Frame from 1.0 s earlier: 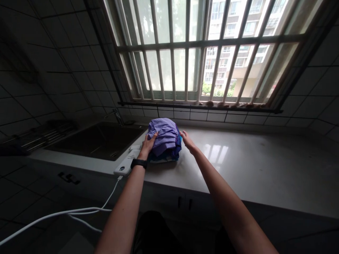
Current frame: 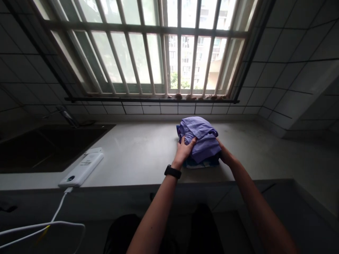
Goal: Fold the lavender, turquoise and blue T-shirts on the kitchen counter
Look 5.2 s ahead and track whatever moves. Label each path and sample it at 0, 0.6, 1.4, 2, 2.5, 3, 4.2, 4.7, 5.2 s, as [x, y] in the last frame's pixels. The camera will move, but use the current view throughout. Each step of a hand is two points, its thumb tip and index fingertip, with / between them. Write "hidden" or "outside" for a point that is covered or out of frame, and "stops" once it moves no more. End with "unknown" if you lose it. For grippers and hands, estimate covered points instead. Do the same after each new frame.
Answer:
lavender T-shirt: [200, 136] [235, 133] [231, 134] [230, 134] [229, 133] [233, 131] [192, 132] [193, 148] [197, 152]
dark purple garment: [180, 133] [217, 136] [218, 140] [218, 140] [218, 140] [218, 140] [184, 148] [174, 156] [173, 156]
dark blue T-shirt: [206, 160] [243, 155] hidden hidden hidden hidden [232, 142] [232, 142] [225, 137]
turquoise T-shirt: [201, 165] [242, 156] [238, 174] stops
left hand: [195, 138]/[184, 137] [227, 139]/[215, 135] [211, 170]/[209, 164] [211, 171]/[209, 167] [211, 172]/[208, 168] [210, 171]/[208, 167] [193, 153]/[193, 150] [190, 151]/[194, 153] [191, 150]/[190, 148]
right hand: [212, 137]/[207, 137] [262, 126]/[261, 121] [228, 128]/[234, 124] unknown

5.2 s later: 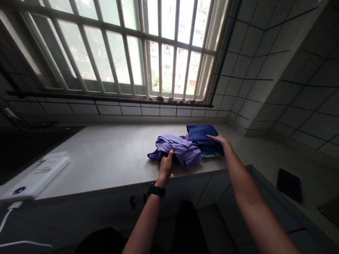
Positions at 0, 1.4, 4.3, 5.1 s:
lavender T-shirt: [179, 150] hidden [209, 152] [209, 152]
dark purple garment: [155, 155] hidden [188, 142] [188, 142]
dark blue T-shirt: [202, 135] [188, 140] [198, 136] [198, 136]
turquoise T-shirt: [211, 150] [211, 150] [224, 128] [221, 121]
right hand: [209, 133]/[215, 133] [193, 129]/[192, 131] [220, 129]/[218, 127] [223, 104]/[219, 108]

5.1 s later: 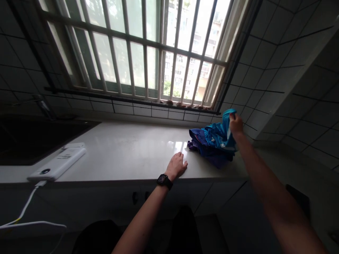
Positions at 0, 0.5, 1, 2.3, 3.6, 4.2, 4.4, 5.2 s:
turquoise T-shirt: [227, 128] [173, 139] [159, 153] [159, 162] stops
left hand: [186, 161]/[185, 158] [178, 156]/[175, 145] [152, 168]/[150, 166] [156, 157]/[156, 152] [154, 157]/[156, 152] [154, 159]/[153, 156] [153, 157]/[152, 151] [144, 154]/[148, 145]
right hand: [230, 113]/[226, 117] [187, 101]/[186, 106] unknown

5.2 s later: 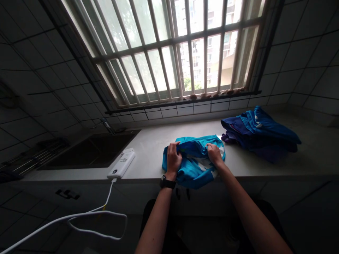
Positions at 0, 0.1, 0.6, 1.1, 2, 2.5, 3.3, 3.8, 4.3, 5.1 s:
turquoise T-shirt: [194, 161] [194, 161] [193, 161] [200, 170] [202, 173] [205, 168] [195, 162] stops
left hand: [178, 152]/[180, 142] [176, 152]/[172, 143] [178, 150]/[178, 150] [195, 163]/[196, 165] [190, 148]/[190, 136] [187, 151]/[186, 152] [155, 133]/[158, 132] [165, 127]/[164, 124] [174, 150]/[173, 150] [173, 169]/[169, 170]
right hand: [208, 147]/[205, 149] [208, 147]/[205, 150] [208, 144]/[205, 144] [203, 144]/[202, 143] [191, 154]/[195, 151] unknown

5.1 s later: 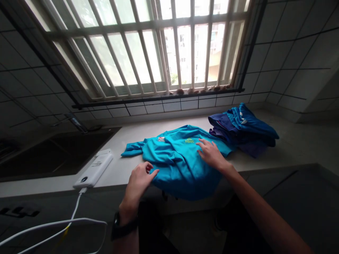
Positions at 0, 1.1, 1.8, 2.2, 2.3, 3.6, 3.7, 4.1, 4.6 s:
turquoise T-shirt: [181, 159] [178, 168] [180, 161] stops
left hand: [158, 170]/[154, 172] [99, 215]/[124, 200] unknown
right hand: [199, 150]/[195, 146] [242, 170]/[244, 178] [188, 138]/[189, 133] [193, 134]/[193, 134] [190, 135]/[189, 134] [191, 135]/[189, 135] [190, 136]/[190, 134] [189, 136]/[188, 134] [209, 140]/[211, 138]

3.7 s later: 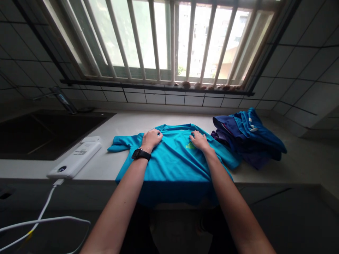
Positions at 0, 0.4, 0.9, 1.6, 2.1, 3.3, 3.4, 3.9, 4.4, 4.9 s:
left hand: [161, 134]/[162, 135] [160, 134]/[157, 132] [159, 134]/[157, 134] [159, 135]/[157, 134] [159, 135]/[157, 134] [160, 136]/[158, 135] [154, 136]/[154, 134] [120, 139]/[115, 130] [113, 149]/[117, 147] [125, 145]/[131, 148]
right hand: [191, 135]/[190, 134] [189, 135]/[188, 133] [210, 143]/[213, 141] [223, 136]/[220, 138] unknown

